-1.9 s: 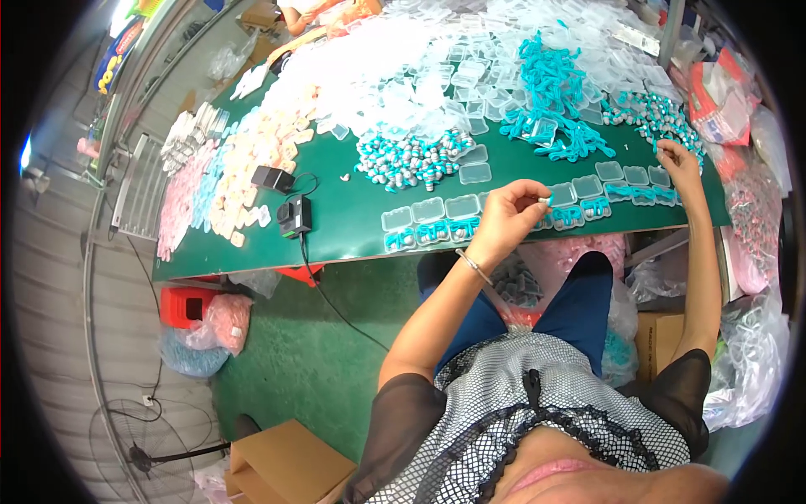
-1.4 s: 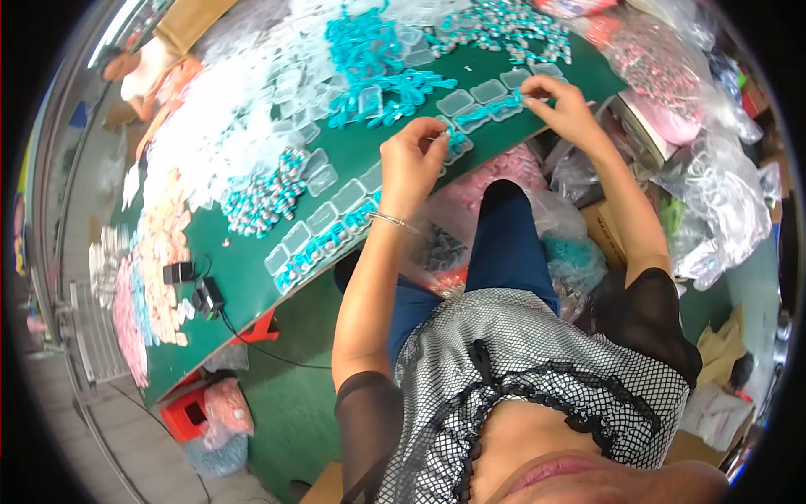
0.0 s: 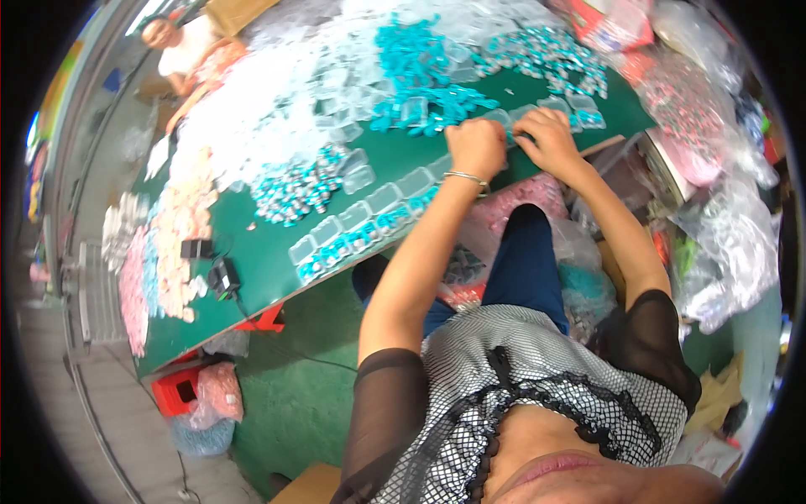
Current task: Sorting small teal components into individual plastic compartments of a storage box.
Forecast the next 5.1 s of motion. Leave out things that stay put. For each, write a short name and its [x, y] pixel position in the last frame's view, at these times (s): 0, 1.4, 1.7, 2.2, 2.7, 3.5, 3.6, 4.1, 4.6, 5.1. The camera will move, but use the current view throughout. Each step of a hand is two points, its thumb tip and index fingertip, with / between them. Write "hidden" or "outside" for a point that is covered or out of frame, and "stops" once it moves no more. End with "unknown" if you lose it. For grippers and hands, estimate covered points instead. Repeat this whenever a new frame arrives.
left hand: [496, 139]/[497, 140] [516, 133]/[511, 124] [515, 134]/[513, 130] [506, 138]/[506, 135] [363, 322]/[369, 318] [381, 289]/[401, 283] [378, 289]/[399, 283] [381, 288]/[403, 282] [373, 285]/[397, 277] [373, 287]/[400, 280]
right hand: [521, 140]/[520, 133] [533, 135]/[532, 129] [534, 133]/[533, 128] [531, 136]/[529, 130] [508, 272]/[506, 271] [510, 290]/[508, 288] [507, 291]/[505, 289] stops

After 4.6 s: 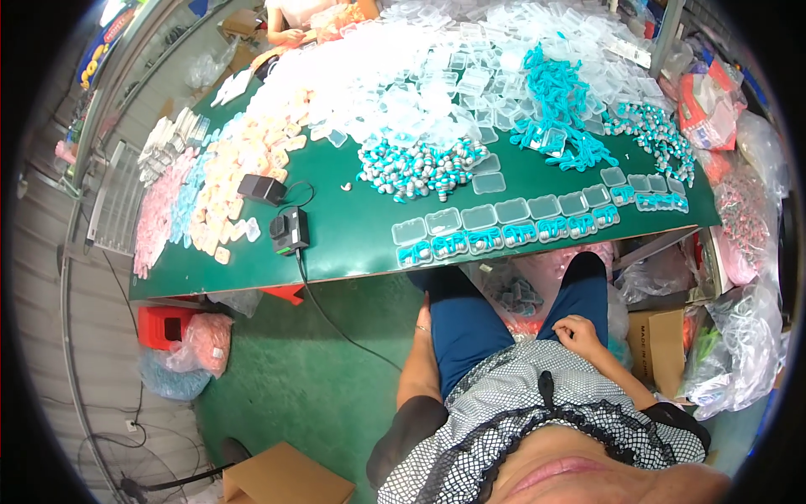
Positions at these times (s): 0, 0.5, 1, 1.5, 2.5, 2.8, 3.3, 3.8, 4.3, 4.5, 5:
left hand: [426, 291]/[449, 291] [426, 294]/[451, 295] [429, 295]/[450, 295] [419, 303]/[433, 304] [398, 311]/[408, 321] [403, 308]/[415, 318] [405, 309]/[414, 319] [399, 309]/[408, 320] [479, 301]/[489, 288] [437, 214]/[432, 204] [414, 196]/[403, 194]
right hand: [560, 332]/[558, 329] [558, 332]/[557, 330] [560, 331]/[558, 329] [597, 315]/[597, 315] [561, 320]/[559, 323] [561, 322]/[559, 325] [559, 319]/[557, 322] [561, 323]/[559, 326] [555, 335]/[554, 338] [554, 333]/[553, 335] [550, 329]/[549, 331]

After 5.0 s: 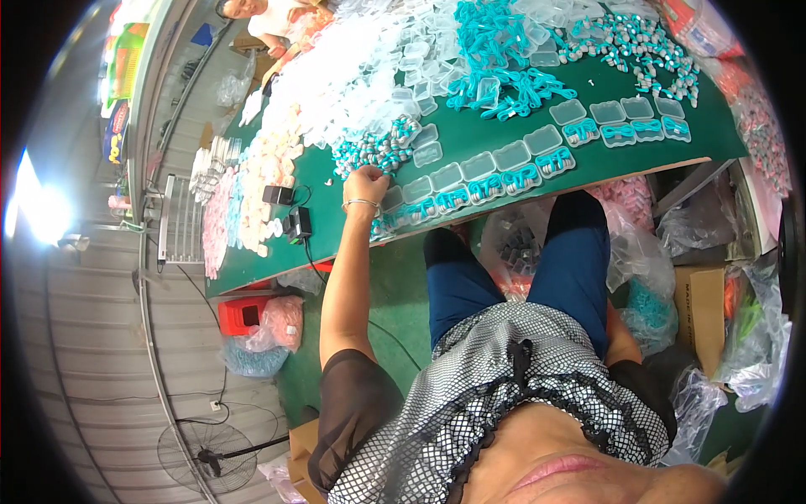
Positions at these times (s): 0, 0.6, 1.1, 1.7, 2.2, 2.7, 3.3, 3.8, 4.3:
teal and grey earplug: hidden [412, 173] [499, 198] [533, 211] [598, 149] hidden hidden hidden hidden
teal and grey earplug: hidden hidden hidden [645, 86] [641, 129] hidden hidden hidden hidden
left hand: [386, 176]/[379, 176] [411, 178]/[409, 167] [492, 199]/[490, 191] [528, 213]/[530, 202] [594, 150]/[597, 143] [612, 134]/[610, 129] [610, 136]/[608, 132] [594, 137]/[594, 128] [421, 135]/[420, 125]
right hand: [579, 287]/[580, 289] [657, 265]/[656, 265] [654, 87]/[645, 82] [651, 93]/[651, 87] [648, 137]/[649, 129] [636, 144]/[636, 136] [634, 143]/[635, 136] [643, 82]/[645, 78] [645, 84]/[646, 82]

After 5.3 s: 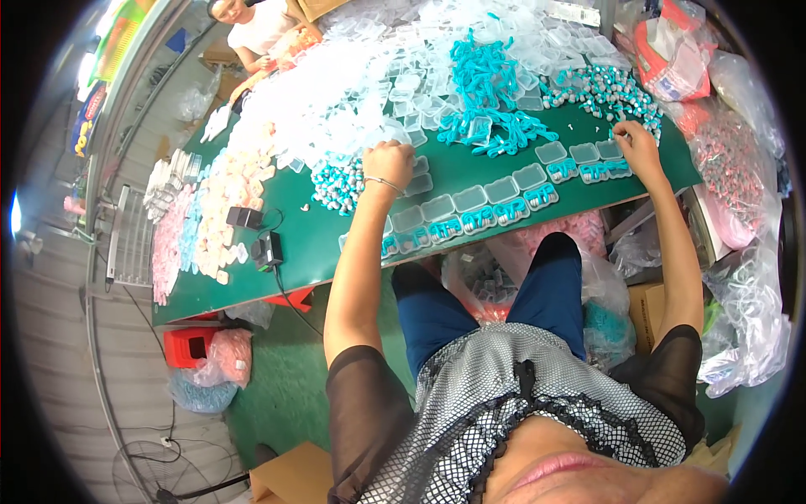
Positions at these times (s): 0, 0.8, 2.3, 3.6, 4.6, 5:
teal and grey earplug: hidden hidden hidden [615, 129] [649, 166] [645, 165]
left hand: [408, 157]/[409, 155] [408, 136]/[404, 132] [603, 167]/[604, 168] [392, 162]/[393, 152] [531, 127]/[531, 125] [619, 155]/[620, 151]
right hand: [618, 137]/[618, 131] [619, 142]/[617, 135] [623, 173]/[623, 168] [620, 130]/[616, 120] [650, 169]/[649, 162] [651, 171]/[652, 162]

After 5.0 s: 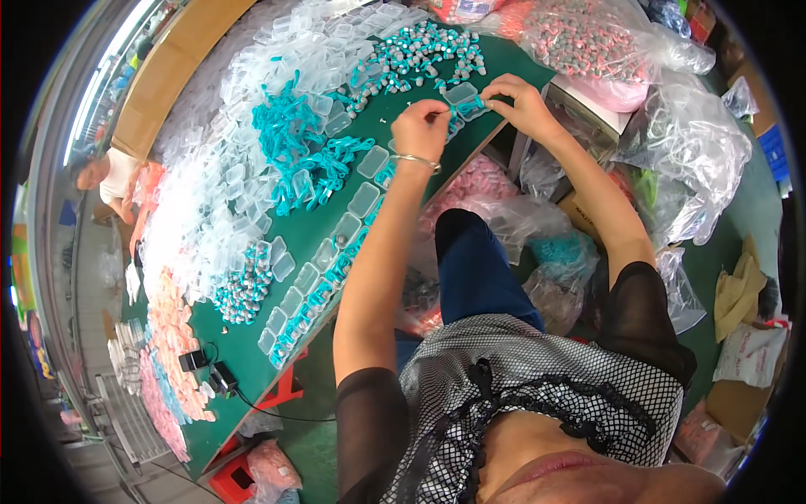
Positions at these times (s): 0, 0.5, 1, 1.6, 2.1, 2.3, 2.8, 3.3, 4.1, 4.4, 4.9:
clear plastic earplug case: [467, 102] [467, 102] [484, 111] [488, 115] [481, 110] [482, 97] stops
clear plastic earplug case: [410, 146] [410, 146] [410, 146] [410, 146] [410, 146] hidden hidden hidden [425, 145] [422, 149] [430, 149]
left hand: [445, 113]/[443, 109] [467, 114]/[465, 109] [482, 133]/[473, 109] [484, 132]/[474, 108] [479, 126]/[462, 104] [458, 145]/[436, 118] [457, 154]/[446, 128] [454, 138]/[447, 129] [435, 167]/[418, 138] [433, 160]/[410, 125] [434, 164]/[421, 137]
right hand: [490, 102]/[485, 94] [486, 106]/[483, 102] [493, 96]/[488, 89] [497, 119]/[486, 106] [493, 116]/[486, 102] [497, 104]/[486, 88] [457, 114]/[449, 105] [467, 139]/[457, 122] [426, 130]/[417, 121] [436, 134]/[426, 128] [465, 152]/[446, 140]

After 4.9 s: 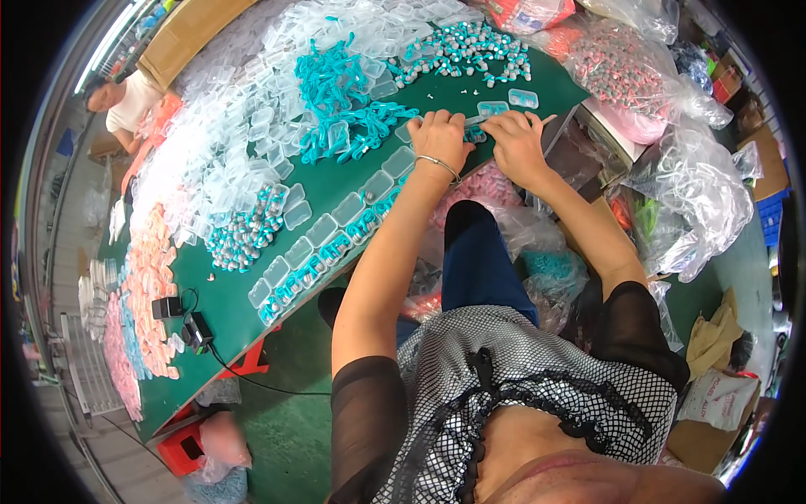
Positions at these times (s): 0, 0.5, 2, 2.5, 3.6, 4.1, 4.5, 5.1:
clear plastic earplug case: [475, 129] [471, 127] hidden [468, 113] stops
clear plastic earplug case: [405, 134] [405, 134] [443, 139] [452, 140] [445, 125] stops
clear plastic earplug case: [402, 165] [402, 165] [402, 165] [402, 165] [416, 164] [423, 169] [429, 171] [429, 163]
left hand: [467, 148]/[461, 120] [467, 140]/[461, 126] [441, 159]/[432, 130] [445, 153]/[439, 143] [426, 193]/[412, 165] [426, 188]/[411, 152] [425, 185]/[417, 170] [425, 175]/[415, 169]
right hand: [499, 142]/[485, 128] [487, 135]/[479, 117] [466, 131]/[457, 121] [476, 156]/[464, 140] [426, 143]/[415, 130] [433, 166]/[429, 149] [442, 184]/[432, 162] [438, 169]/[431, 153]

